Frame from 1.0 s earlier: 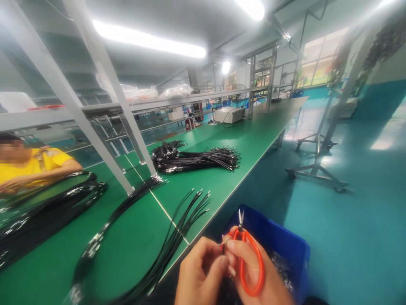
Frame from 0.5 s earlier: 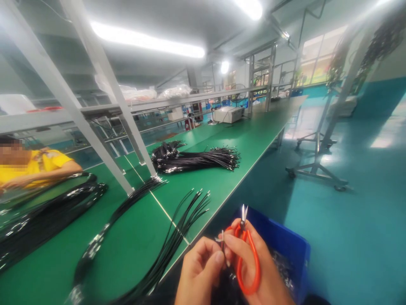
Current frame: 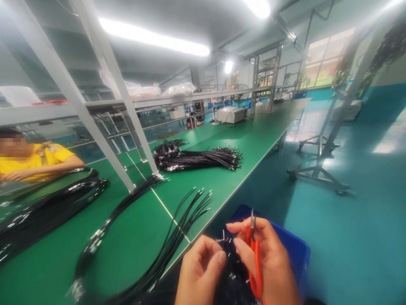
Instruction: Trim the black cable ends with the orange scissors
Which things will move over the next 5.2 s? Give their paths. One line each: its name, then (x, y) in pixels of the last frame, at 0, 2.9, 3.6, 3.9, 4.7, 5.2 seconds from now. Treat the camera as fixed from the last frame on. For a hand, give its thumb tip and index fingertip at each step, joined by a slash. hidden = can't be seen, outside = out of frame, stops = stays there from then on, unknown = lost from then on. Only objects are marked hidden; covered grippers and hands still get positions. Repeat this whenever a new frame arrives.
orange-handled scissors: (254, 252) (262, 256) (263, 252) (272, 257) (289, 254) (281, 249)
black cable: (224, 247) (228, 248) (231, 251) (233, 253) (235, 253) hidden
left hand: (254, 249)/(247, 261) (251, 247)/(255, 254) (255, 253)/(259, 265) (257, 255)/(260, 266) (262, 256)/(267, 261) (197, 245)/(202, 249)
right hand: (262, 238)/(268, 230) (266, 252)/(272, 241) (273, 239)/(279, 231) (283, 246)/(283, 236) (286, 233)/(289, 224) (281, 231)/(284, 225)

